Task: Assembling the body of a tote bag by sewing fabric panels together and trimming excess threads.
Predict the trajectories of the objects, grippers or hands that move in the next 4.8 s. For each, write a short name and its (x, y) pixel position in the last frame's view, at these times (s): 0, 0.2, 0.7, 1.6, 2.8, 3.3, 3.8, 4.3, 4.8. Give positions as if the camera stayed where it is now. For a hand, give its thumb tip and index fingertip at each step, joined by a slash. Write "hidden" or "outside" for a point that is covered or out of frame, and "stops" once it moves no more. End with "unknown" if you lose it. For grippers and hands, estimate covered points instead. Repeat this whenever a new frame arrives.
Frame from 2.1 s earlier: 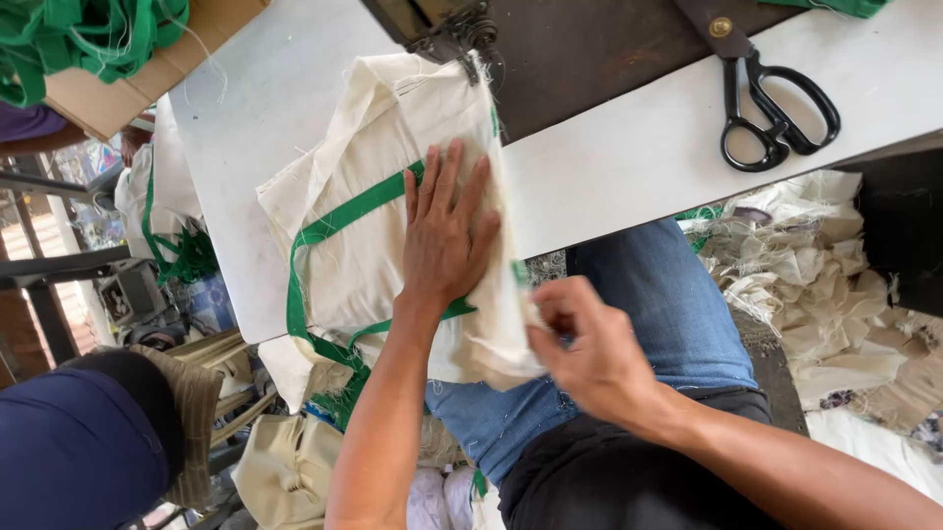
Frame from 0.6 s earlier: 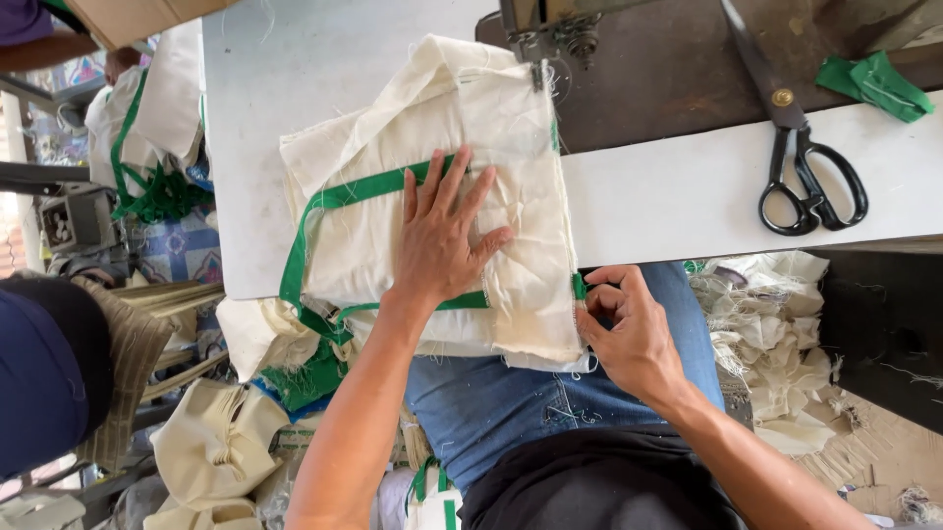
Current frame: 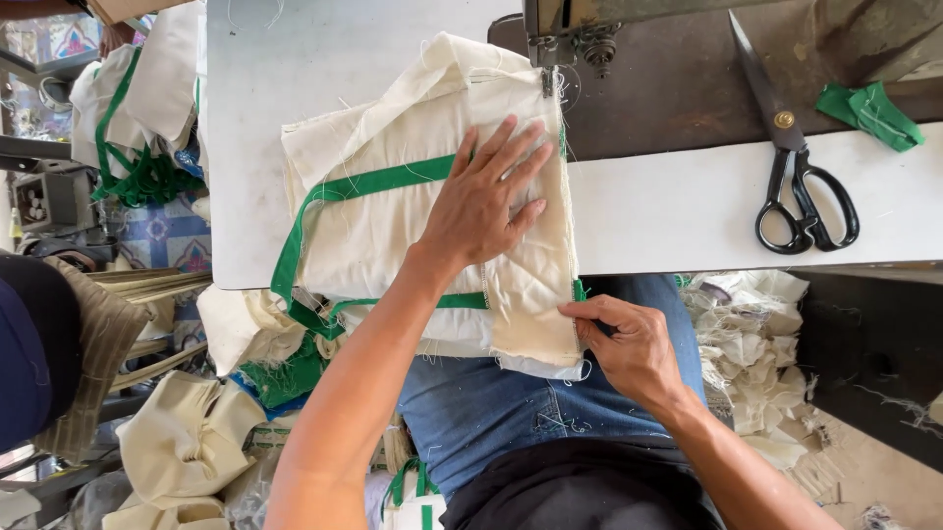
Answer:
cream tote bag with green handles: (439, 213) (437, 213) (433, 213) (422, 178) (431, 186) (432, 181) (437, 182) stops
left hand: (547, 202)/(555, 148) (546, 203)/(554, 151) (547, 202)/(555, 150) (542, 164)/(540, 107) (550, 211)/(546, 153) (548, 212)/(545, 153) (547, 213)/(546, 154) (548, 212)/(547, 154) (554, 216)/(548, 155)
right hand: (570, 320)/(561, 307) (589, 320)/(566, 312) (583, 314)/(569, 315) (568, 263)/(553, 269) (566, 287)/(569, 299) (563, 275)/(561, 284) (552, 300)/(566, 294) (565, 317)/(575, 292) (568, 317)/(561, 290)

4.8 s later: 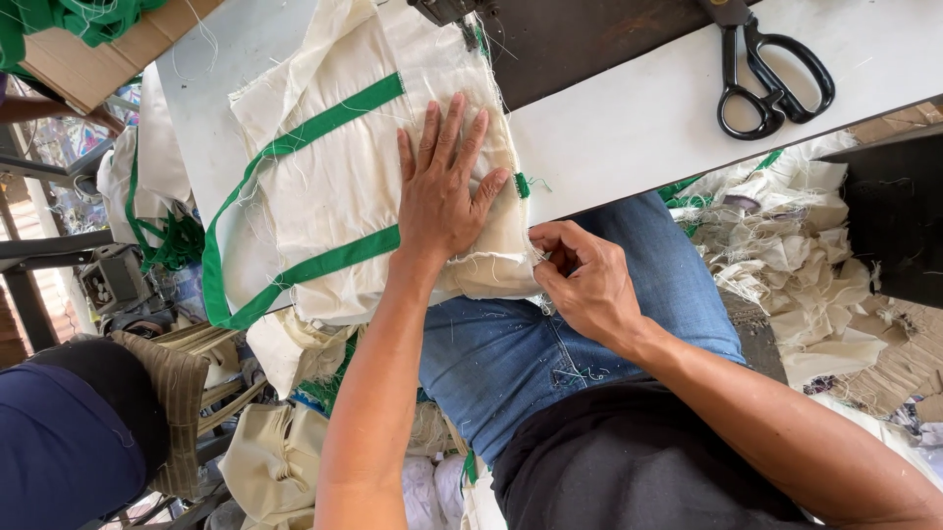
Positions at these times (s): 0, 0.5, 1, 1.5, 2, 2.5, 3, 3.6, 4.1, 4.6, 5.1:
left hand: (505, 170)/(483, 110) (506, 169)/(485, 110) (509, 173)/(485, 113) (507, 171)/(485, 112) (502, 167)/(486, 114) (485, 160)/(471, 115) (482, 163)/(476, 125) (484, 164)/(477, 125) (483, 158)/(484, 118) (493, 166)/(490, 109) (496, 165)/(490, 101)
right hand: (544, 266)/(531, 241) (549, 258)/(526, 237) (541, 229)/(532, 235) (540, 229)/(528, 231) (535, 231)/(528, 233) (534, 231)/(532, 237) (535, 242)/(535, 244) (536, 249)/(543, 252) (529, 248)/(538, 254) (541, 247)/(542, 252) (540, 227)/(539, 243)

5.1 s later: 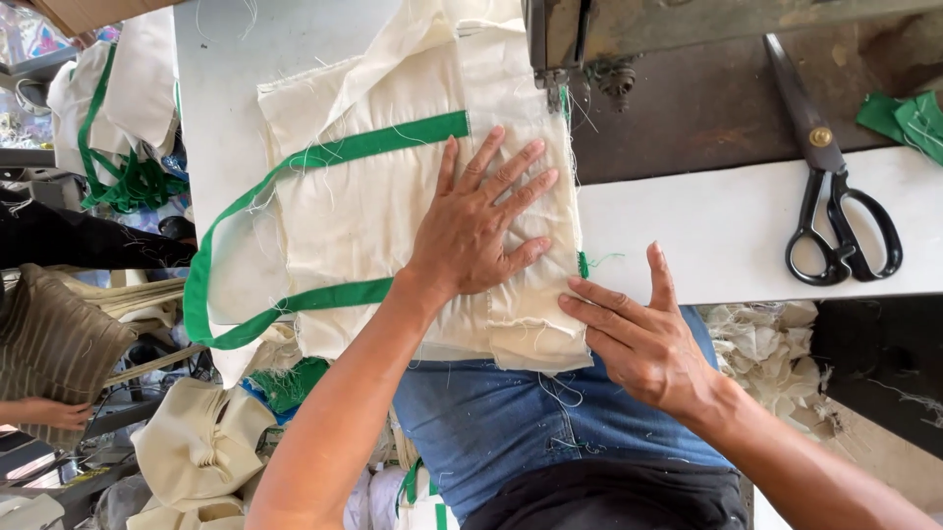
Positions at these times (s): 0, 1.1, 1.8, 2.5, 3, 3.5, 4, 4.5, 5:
cream tote bag with green handles: (427, 203) (421, 129) (420, 95) (427, 94) (423, 96) (421, 104) (414, 90) (423, 95) (415, 67)
left hand: (549, 242)/(558, 174) (545, 96)/(530, 93) (541, 78)/(521, 49) (565, 165)/(543, 88) (544, 210)/(542, 203) (534, 209)/(529, 205) (551, 213)/(547, 205) (551, 167)/(540, 111) (543, 135)/(523, 68)
right hand: (595, 334)/(583, 341) (580, 238)/(582, 265) (582, 182)/(574, 206) (592, 203)/(583, 219) (573, 211)/(572, 218) (569, 212)/(572, 225) (571, 218)/(573, 228) (569, 213)/(574, 227) (579, 154)/(577, 183)

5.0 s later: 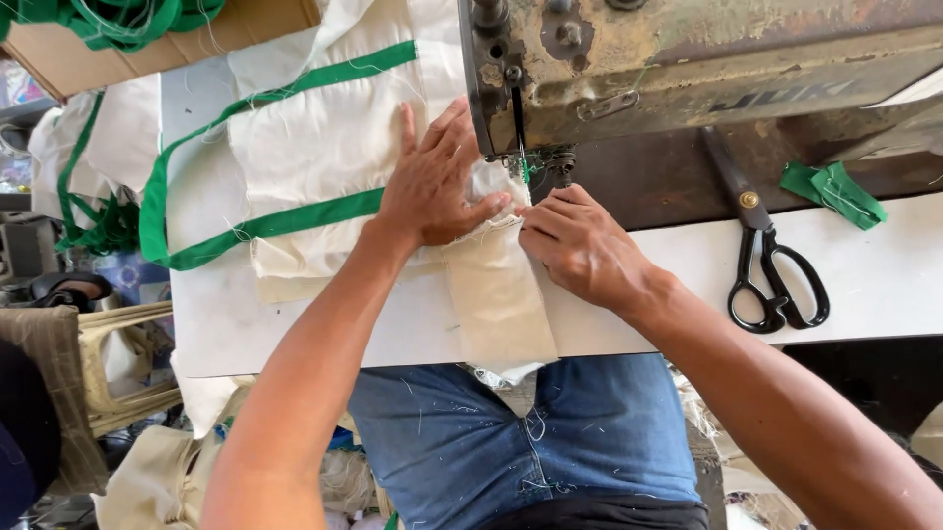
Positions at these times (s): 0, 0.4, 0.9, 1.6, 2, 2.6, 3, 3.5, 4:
cream tote bag with green handles: (386, 140) (384, 119) (381, 122) (394, 121) (400, 114) (395, 114) (390, 113) (385, 95) (378, 83)
left hand: (507, 197)/(488, 136) (508, 176)/(480, 128) (511, 233)/(508, 213) (500, 219)/(507, 210) (501, 217)/(506, 208) (512, 226)/(516, 221) (515, 228)/(516, 218) (512, 215)/(516, 199) (507, 197)/(511, 185)
right hand: (537, 217)/(536, 244) (541, 193)/(548, 226) (526, 226)/(532, 241) (525, 266)/(531, 227) (514, 290)/(529, 232) (513, 299)/(534, 236) (514, 298)/(532, 234) (511, 275)/(532, 214) (513, 262)/(532, 196)

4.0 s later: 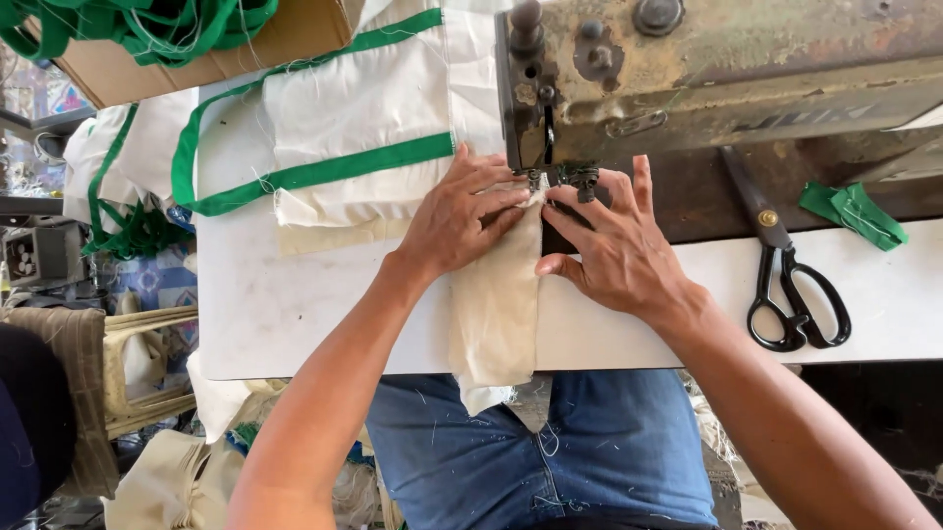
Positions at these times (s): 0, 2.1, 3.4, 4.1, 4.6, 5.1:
cream tote bag with green handles: (405, 100) (390, 98) (416, 324) (417, 323) (430, 317) (423, 326)
left hand: (525, 211)/(530, 199) (384, 140)/(365, 98) (444, 154)/(470, 138) (484, 249)/(457, 211) (489, 250)/(461, 213) (222, 330)/(204, 319)

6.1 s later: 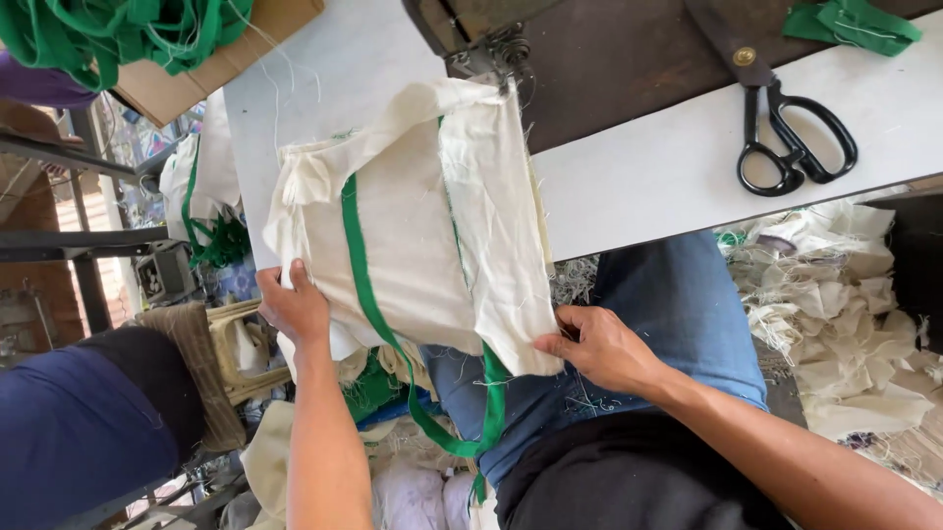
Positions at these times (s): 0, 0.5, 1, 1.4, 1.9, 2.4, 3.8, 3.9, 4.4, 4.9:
cream tote bag with green handles: (415, 236) (409, 232) (402, 232) (410, 229) (410, 231) (397, 244) (404, 249) (405, 257) (400, 242) (405, 226)
left hand: (296, 261)/(286, 272) (492, 200)/(478, 158) (492, 215)/(479, 166) (499, 218)/(481, 166) (497, 269)/(481, 221) (454, 352)/(464, 333) (529, 346)/(533, 347) (532, 352)/(533, 339) (484, 144)/(479, 126) (461, 95)/(438, 83)
right hand: (540, 338)/(571, 351) (535, 341)/(545, 343) (535, 334)/(553, 316) (527, 328)/(543, 335) (517, 352)/(523, 362) (486, 349)/(500, 341) (562, 316)/(555, 246) (560, 316)/(554, 246) (550, 303)/(543, 233) (547, 294)/(552, 234)

